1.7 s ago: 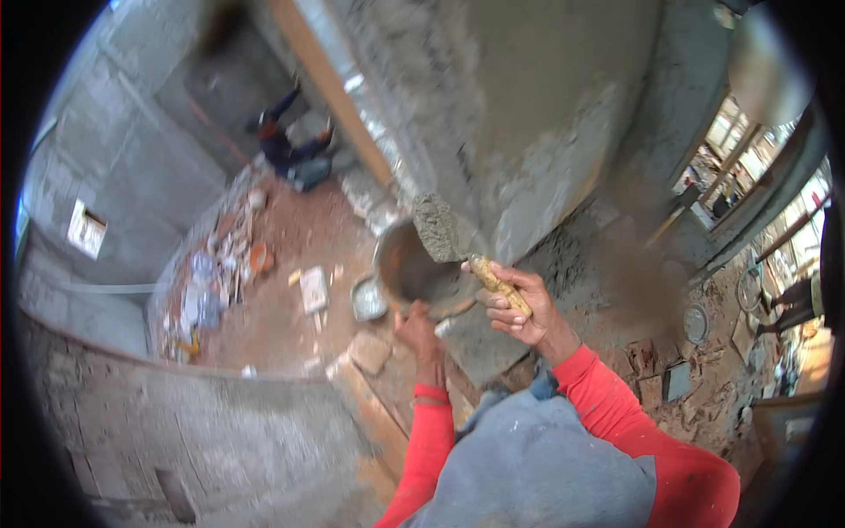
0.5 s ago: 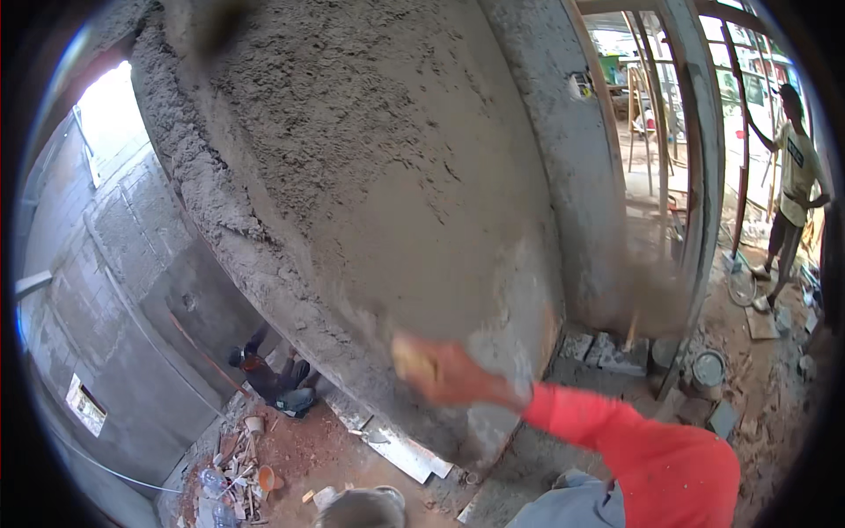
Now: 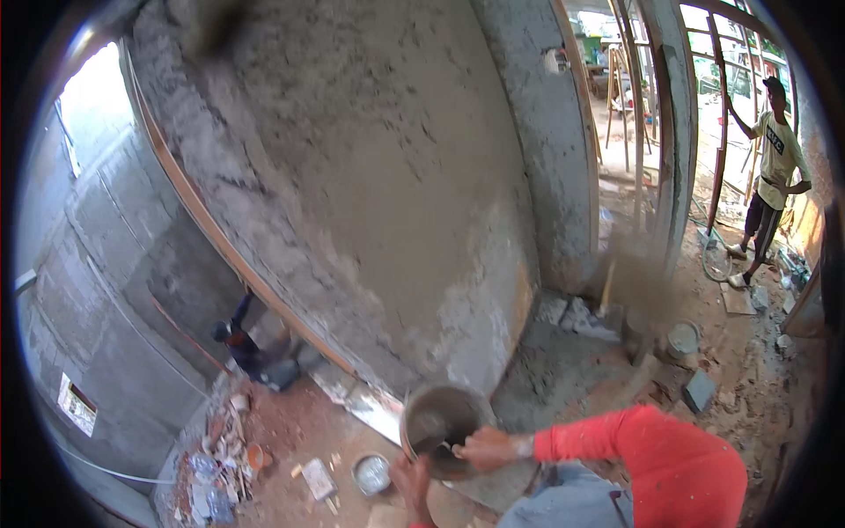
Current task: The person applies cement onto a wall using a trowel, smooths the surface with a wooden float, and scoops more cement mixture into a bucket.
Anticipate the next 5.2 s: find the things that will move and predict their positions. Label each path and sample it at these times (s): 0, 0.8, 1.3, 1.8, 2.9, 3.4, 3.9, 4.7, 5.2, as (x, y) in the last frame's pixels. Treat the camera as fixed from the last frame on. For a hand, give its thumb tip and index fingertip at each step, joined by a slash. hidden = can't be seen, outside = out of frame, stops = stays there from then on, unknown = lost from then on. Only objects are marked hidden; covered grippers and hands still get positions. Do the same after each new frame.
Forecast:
small trowel with wooden handle: (452, 449) (489, 349) (471, 392) (519, 133) (531, 289) outside (673, 467) (672, 383) (572, 377)
cement-coated mortar bucket: (446, 430) (459, 362) (452, 384) (373, 460) (411, 493) (461, 492) (574, 392) (624, 368) (552, 392)
left hand: (420, 457)/(412, 455) (433, 391)/(426, 373) (435, 412)/(431, 411) (371, 483)/(368, 484) (422, 519)/(419, 522) (414, 522)/(413, 522) (552, 420)/(546, 416) (602, 393)/(595, 394) (535, 418)/(528, 419)
right hand: (483, 458)/(475, 453) (497, 360)/(510, 360) (499, 393)/(478, 402) (541, 143)/(526, 136) (560, 306)/(562, 295) outside (661, 505)/(661, 508) (664, 430)/(666, 429) (561, 409)/(561, 414)

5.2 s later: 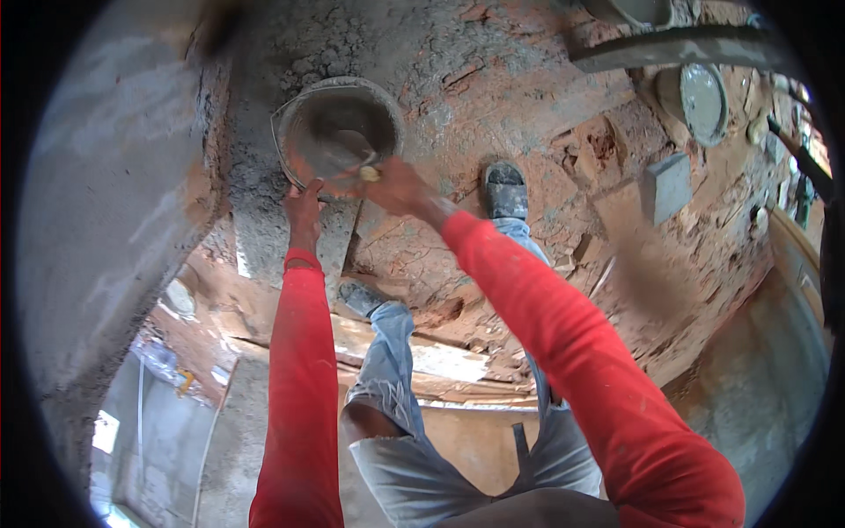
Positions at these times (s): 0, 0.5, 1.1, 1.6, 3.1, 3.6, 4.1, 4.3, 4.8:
small trowel with wooden handle: (359, 164) (320, 189) (320, 189) (320, 189) (320, 189) (320, 189) (320, 189) hidden hidden
cement-coated mortar bucket: (341, 137) (299, 174) (299, 174) (299, 174) (299, 174) (299, 174) (299, 174) (299, 174) hidden
left hand: (326, 174)/(318, 166) (269, 217)/(277, 219) unknown
right hand: (368, 186)/(373, 186) (557, 148)/(554, 150) unknown

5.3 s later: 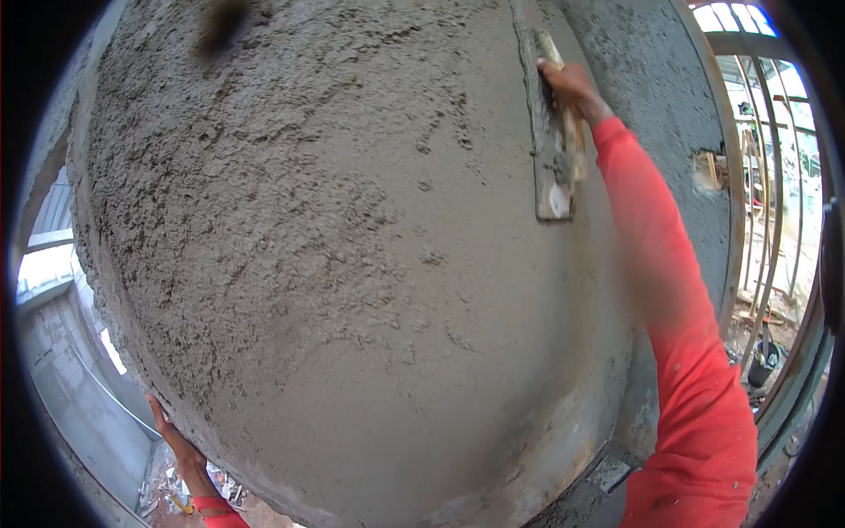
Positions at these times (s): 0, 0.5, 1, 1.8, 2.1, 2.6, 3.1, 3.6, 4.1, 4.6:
long wooden plastering float: (551, 106) (504, 111) (525, 278) (540, 257) (530, 107) (442, 119) (530, 292) (426, 59) (368, 207) (454, 385)
right hand: (536, 58)/(550, 83) (479, 59)/(502, 74) (539, 298)/(553, 289) (548, 264)/(560, 259) (514, 56)/(529, 81) (398, 77)/(429, 73) (536, 305)/(548, 295) (385, 4)/(417, 25) (341, 187)/(380, 157) (489, 401)/(502, 374)

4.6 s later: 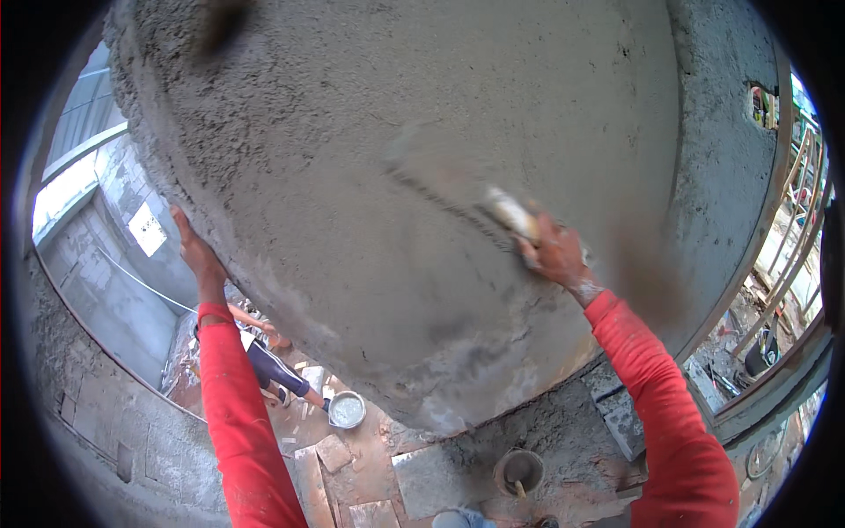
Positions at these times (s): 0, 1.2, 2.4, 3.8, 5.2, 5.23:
long wooden plastering float: (486, 214) (514, 119) (326, 123) (263, 83) (219, 177) (219, 166)
left hand: (174, 210)/(189, 203) (183, 209)/(201, 204) (189, 208)/(208, 197) (193, 201)/(216, 199) (202, 210)/(210, 197) (203, 210)/(212, 197)
right hand: (518, 239)/(535, 214) (536, 70)/(548, 86) (362, 153)/(377, 105) (256, 75)/(269, 34) (241, 211)/(257, 168) (229, 184)/(248, 143)

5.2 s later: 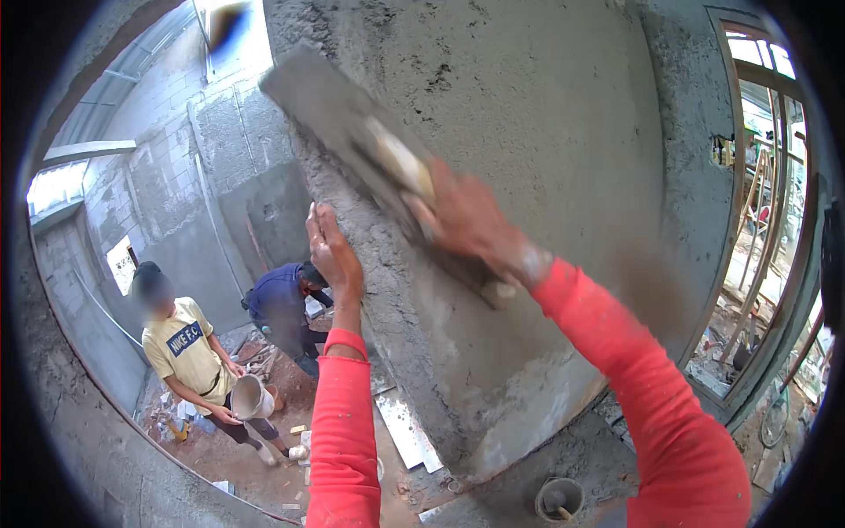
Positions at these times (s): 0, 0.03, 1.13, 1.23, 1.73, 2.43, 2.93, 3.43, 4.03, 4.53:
long wooden plastering float: (389, 172) (394, 160) (384, 102) (390, 60) (569, 63) (460, 159) (432, 86) (543, 21) (456, 126) (580, 57)
left hand: (325, 208)/(316, 203) (325, 208)/(317, 203) (322, 207)/(319, 212) (321, 206)/(318, 212) (303, 216)/(296, 218) (317, 210)/(315, 214) (316, 208)/(315, 216) (306, 218)/(302, 218) (305, 216)/(299, 219) (286, 231)/(275, 224)
right hand: (417, 209)/(435, 174) (411, 180)/(431, 149) (383, 95)/(405, 81) (380, 36)/(398, 30) (559, 25)/(571, 41) (472, 181)/(491, 153) (449, 102)/(462, 69) outside (491, 158)/(499, 115) (589, 30)/(599, 24)

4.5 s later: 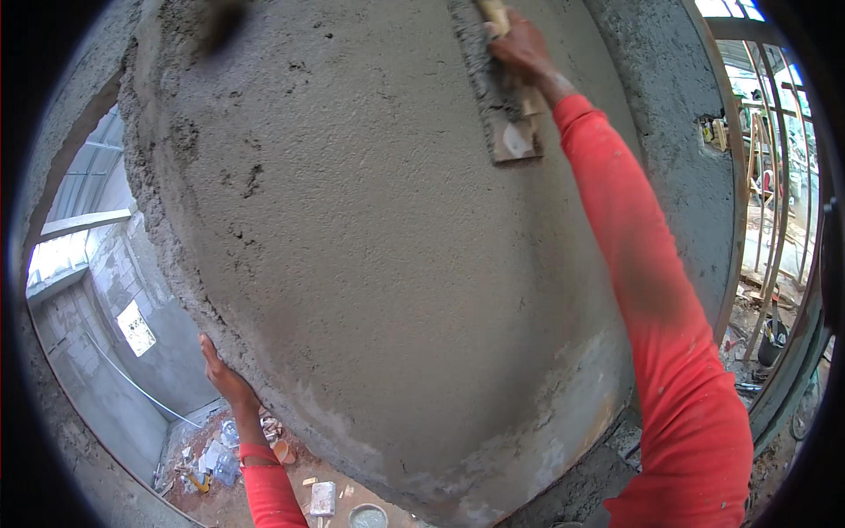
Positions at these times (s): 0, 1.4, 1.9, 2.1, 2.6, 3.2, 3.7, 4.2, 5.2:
long wooden plastering float: (496, 63) (484, 246) (393, 109) (455, 207) (367, 111) (594, 240) outside outside (714, 432)
left hand: (208, 342)/(207, 329) (215, 327)/(228, 327) (219, 324)/(231, 319) (215, 325)/(226, 320) (213, 330)/(221, 326) (205, 339)/(196, 323) (198, 312)/(205, 308) unknown
right hand: (496, 23)/(512, 11) (486, 261)/(511, 224) (384, 62)/(408, 49) (459, 200)/(480, 170) (351, 89)/(374, 58) (608, 218)/(619, 217) outside outside (699, 445)/(704, 450)

